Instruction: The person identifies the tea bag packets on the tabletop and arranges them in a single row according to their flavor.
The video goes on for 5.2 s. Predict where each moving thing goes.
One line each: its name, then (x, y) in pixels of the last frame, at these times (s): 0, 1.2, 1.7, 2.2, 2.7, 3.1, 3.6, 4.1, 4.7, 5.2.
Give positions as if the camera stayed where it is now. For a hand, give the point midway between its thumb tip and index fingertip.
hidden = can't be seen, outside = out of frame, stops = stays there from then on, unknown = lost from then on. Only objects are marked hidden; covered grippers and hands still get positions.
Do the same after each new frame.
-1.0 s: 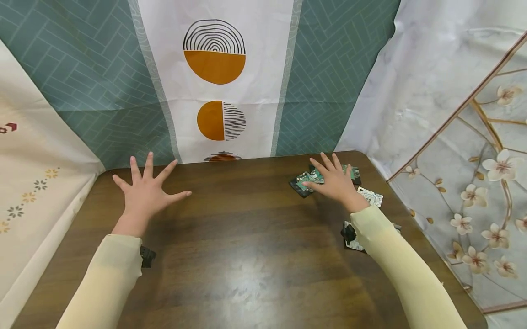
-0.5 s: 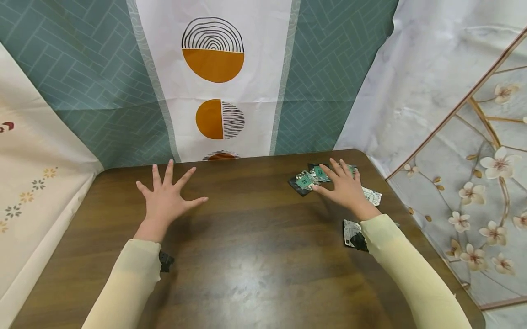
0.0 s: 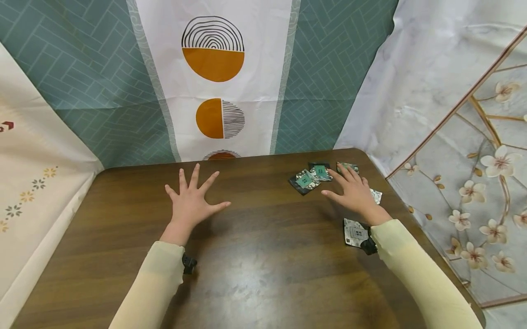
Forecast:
right hand: (325, 180) (356, 196) (367, 210) (373, 226) (375, 232) (376, 232) (377, 231) (377, 231) (376, 235) (377, 236)

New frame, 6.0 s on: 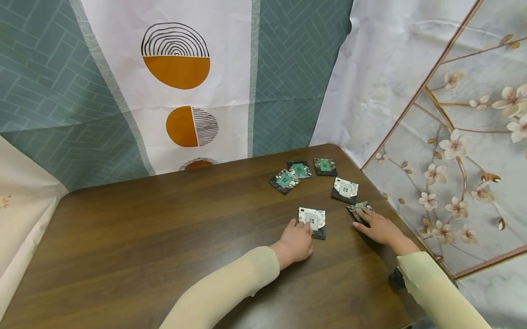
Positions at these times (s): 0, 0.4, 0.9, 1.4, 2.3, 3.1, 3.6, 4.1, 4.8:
white and black tea packet: (312, 222) (296, 220) (274, 218) (247, 219) (199, 225) (156, 226) (120, 228) (106, 226) (103, 222)
left hand: (309, 241) (290, 236) (268, 235) (240, 237) (194, 245) (150, 245) (112, 246) (97, 243) (94, 238)

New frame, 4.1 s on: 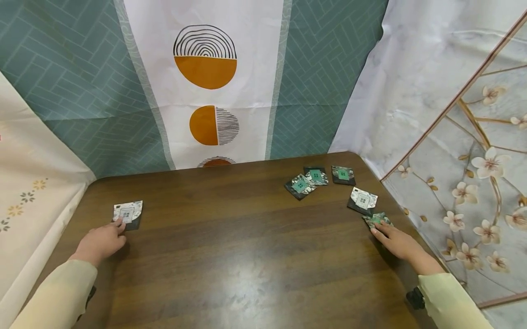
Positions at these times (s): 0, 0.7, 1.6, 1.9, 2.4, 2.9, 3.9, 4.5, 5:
white and black tea packet: (362, 201) (362, 201) (362, 201) (362, 201) (362, 201) (362, 201) (330, 208) (304, 212) (279, 213)
right hand: (372, 227) (372, 226) (364, 213) (356, 206) (355, 205) (354, 208) (324, 218) (302, 223) (279, 221)

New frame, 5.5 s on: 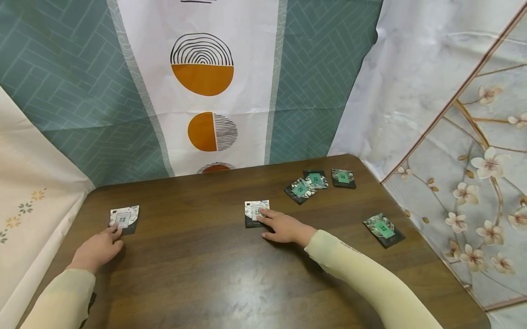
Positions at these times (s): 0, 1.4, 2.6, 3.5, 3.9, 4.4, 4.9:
white and black tea packet: (257, 214) (191, 213) (171, 215) stops
right hand: (257, 226) (185, 228) (163, 231) (166, 223) (190, 203) (231, 207) (278, 208)

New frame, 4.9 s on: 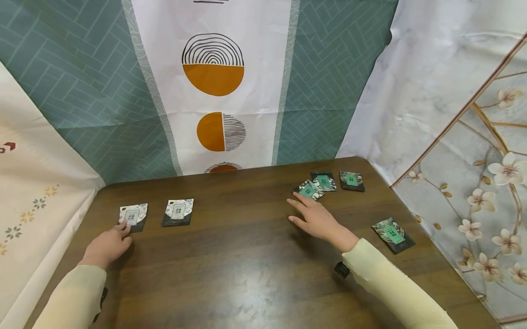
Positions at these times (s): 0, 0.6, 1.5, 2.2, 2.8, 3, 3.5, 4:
green and black tea packet: (308, 192) (306, 192) (307, 192) (294, 196) (278, 199) (272, 200) (258, 203) (244, 205)
right hand: (286, 209) (299, 204) (301, 205) (294, 207) (280, 211) (275, 212) (262, 214) (248, 217)

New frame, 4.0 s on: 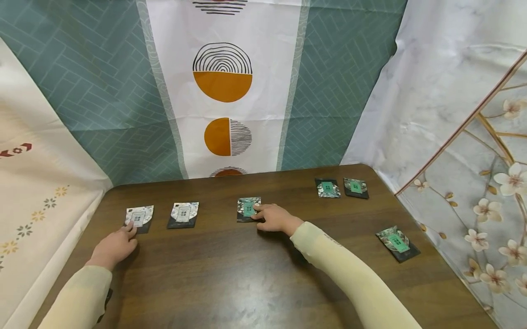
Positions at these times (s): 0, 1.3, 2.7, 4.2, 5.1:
green and black tea packet: (249, 209) (228, 212) stops
green and black tea packet: (328, 188) (328, 188) (328, 188) (327, 188) (312, 197)
right hand: (252, 221) (230, 223) (289, 200) (321, 199) (306, 209)

